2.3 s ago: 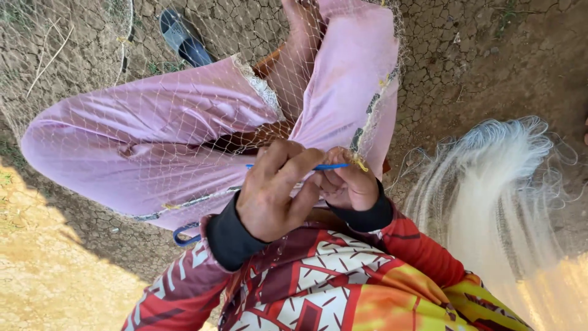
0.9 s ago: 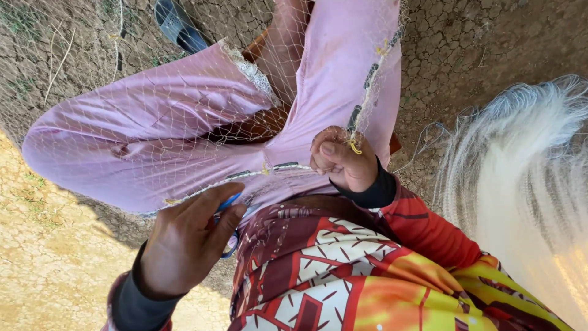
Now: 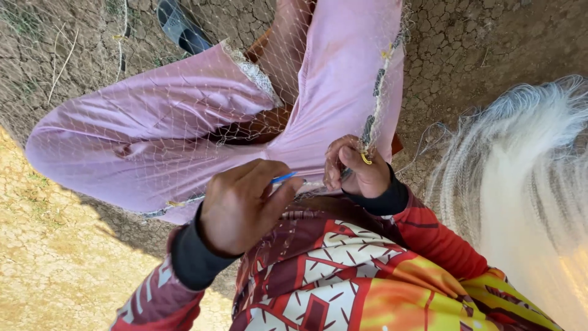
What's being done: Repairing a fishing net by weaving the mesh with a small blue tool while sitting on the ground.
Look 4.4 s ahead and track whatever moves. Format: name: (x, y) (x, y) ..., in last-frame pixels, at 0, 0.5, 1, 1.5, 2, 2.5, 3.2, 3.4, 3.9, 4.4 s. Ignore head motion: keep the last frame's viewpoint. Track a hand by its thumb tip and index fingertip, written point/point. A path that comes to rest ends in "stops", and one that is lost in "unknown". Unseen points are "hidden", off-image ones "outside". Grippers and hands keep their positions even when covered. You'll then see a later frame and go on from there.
blue netting needle: (278, 179) (296, 162) (306, 159) (311, 146) (314, 135) (309, 139) (287, 132) (253, 122) (291, 183) (285, 170)
fishing net with weighted rope: (248, 115) (256, 108) (258, 106) (236, 114) (226, 109) (217, 115) (231, 98) (227, 95) (230, 104) (228, 106)
left hand: (295, 182)/(286, 173) (314, 174)/(315, 177) (329, 173)/(325, 176) (323, 152)/(321, 163) (324, 143)/(320, 152) (327, 145)/(325, 155) (302, 138)/(300, 146) (248, 131)/(275, 136) (283, 190)/(292, 188) (307, 171)/(310, 170)
right hand: (346, 151)/(332, 155) (347, 150)/(334, 155) (347, 148)/(334, 150) (357, 132)/(346, 137) (361, 127)/(349, 122) (338, 148)/(340, 138) (360, 137)/(355, 132) (359, 136)/(355, 133) (360, 139)/(354, 138) (360, 141)/(357, 143)

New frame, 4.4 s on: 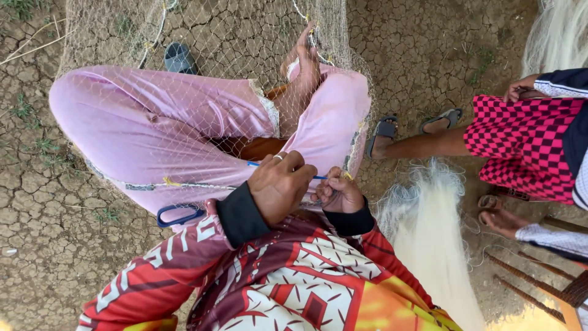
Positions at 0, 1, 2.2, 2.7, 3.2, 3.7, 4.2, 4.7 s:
blue netting needle: (289, 172) (275, 177) (317, 167) (315, 177) (339, 180) (331, 231) (334, 227) (324, 190)
fishing net with weighted rope: (239, 120) (263, 134) (291, 136) (294, 135) (288, 135) (300, 133) (296, 136) (292, 132)
left hand: (308, 177)/(309, 177) (279, 185)/(281, 174) (328, 178)/(319, 173) (311, 179)/(319, 172) (332, 187)/(338, 176) (334, 234)/(328, 224) (329, 232)/(337, 224) (325, 210)/(332, 202)
right hand: (334, 179)/(330, 181) (318, 190)/(317, 186) (312, 203)/(311, 197) (323, 185)/(318, 190) (317, 188)/(312, 184) (326, 184)/(318, 186) (318, 194)/(313, 199) (314, 209)/(313, 203)

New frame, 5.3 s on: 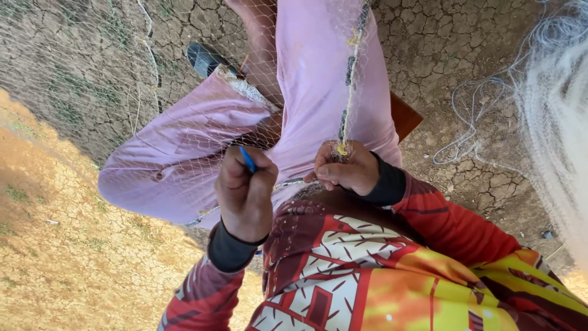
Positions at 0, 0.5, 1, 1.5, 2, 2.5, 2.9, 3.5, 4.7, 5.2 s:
blue netting needle: (248, 161) (256, 162) (259, 161) (250, 163) (254, 162) (287, 206) (354, 254) (482, 327) (263, 215) (253, 203)
fishing net with weighted rope: (248, 118) (252, 115) (254, 115) (251, 117) (253, 118) (251, 118) (240, 123) (228, 136) (233, 133) (235, 135)
left hand: (271, 166)/(270, 164) (266, 155)/(271, 160) (268, 152)/(272, 158) (262, 157)/(265, 162) (261, 156)/(267, 160) (293, 203)/(299, 201) (337, 237)/(337, 211) (445, 327)/(465, 305) (278, 228)/(283, 212) (272, 207)/(279, 209)
right hand: (318, 173)/(319, 171) (315, 172)/(316, 172) (316, 170)/(316, 169) (315, 169)/(315, 166) (316, 170)/(318, 168) (319, 168)/(319, 164) (328, 176)/(329, 161) (330, 184)/(321, 145) (327, 167)/(323, 169) (325, 176)/(325, 173)

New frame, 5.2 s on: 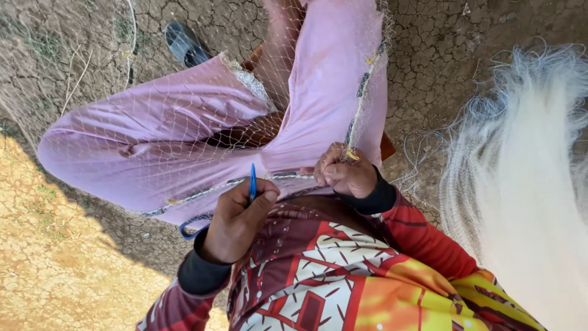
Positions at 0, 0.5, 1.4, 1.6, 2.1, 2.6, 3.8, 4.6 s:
blue netting needle: (253, 186) (257, 187) (297, 208) (330, 199) (303, 173) (301, 175) (255, 192) (285, 185)
fishing net with weighted rope: (244, 113) (233, 119) (237, 120) (238, 120) (236, 118) (235, 118) (245, 114) (258, 113)
left hand: (272, 193)/(279, 196) (277, 194)/(284, 202) (311, 220)/(325, 204) (327, 211)/(332, 195) (299, 179)/(304, 161) (296, 180)/(301, 167) (254, 199)/(263, 186) (301, 195)/(296, 166)
right hand: (327, 172)/(326, 170) (332, 167)/(327, 166) (322, 186)/(326, 170) (337, 173)/(333, 175) (342, 158)/(334, 169) (339, 154)/(331, 170) (317, 171)/(310, 162) (315, 168)/(311, 164)

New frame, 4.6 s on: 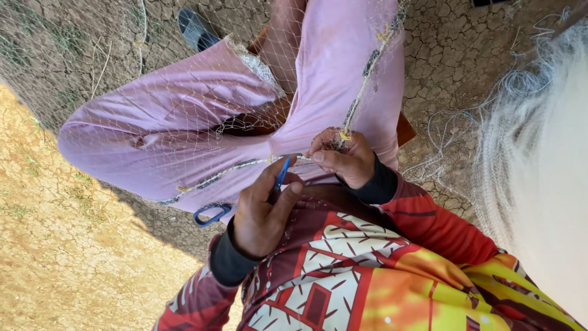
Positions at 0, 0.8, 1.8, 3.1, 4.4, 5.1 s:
blue netting needle: (280, 177) (291, 168) (268, 140) (287, 161) (284, 183) (333, 195)
left hand: (298, 187)/(292, 157) (310, 170)/(312, 165) (292, 147)/(288, 124) (269, 170)/(272, 164) (289, 197)/(293, 184) (320, 207)/(326, 191)
right hand: (316, 158)/(313, 154) (315, 160)/(315, 156) (323, 151)/(320, 148) (335, 141)/(335, 146) (330, 141)/(323, 150) (330, 163)/(322, 161)

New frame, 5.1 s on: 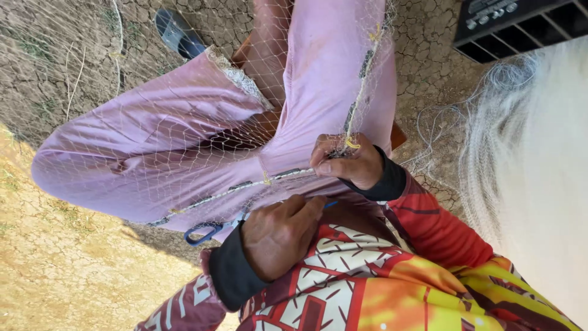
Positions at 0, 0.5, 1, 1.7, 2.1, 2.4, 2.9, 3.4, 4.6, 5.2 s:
blue netting needle: (329, 204) (345, 209) (344, 216) (293, 169) (288, 163) (312, 169) (202, 279) (308, 193) (358, 217) (348, 211)
left hand: (317, 217)/(322, 200) (336, 223)/(343, 203) (330, 229)/(336, 216) (284, 172)/(286, 164) (278, 166)/(281, 164) (307, 179)/(307, 174) (221, 272)/(230, 263) (309, 199)/(317, 191) (342, 226)/(352, 212) (337, 222)/(344, 213)
right hand: (324, 171)/(316, 168) (321, 169)/(324, 166) (323, 182)/(326, 166) (335, 156)/(330, 157) (333, 156)/(327, 158) (334, 157)/(330, 157) (317, 152)/(319, 159) (325, 166)/(322, 167) (330, 180)/(320, 172) (324, 170)/(324, 163)

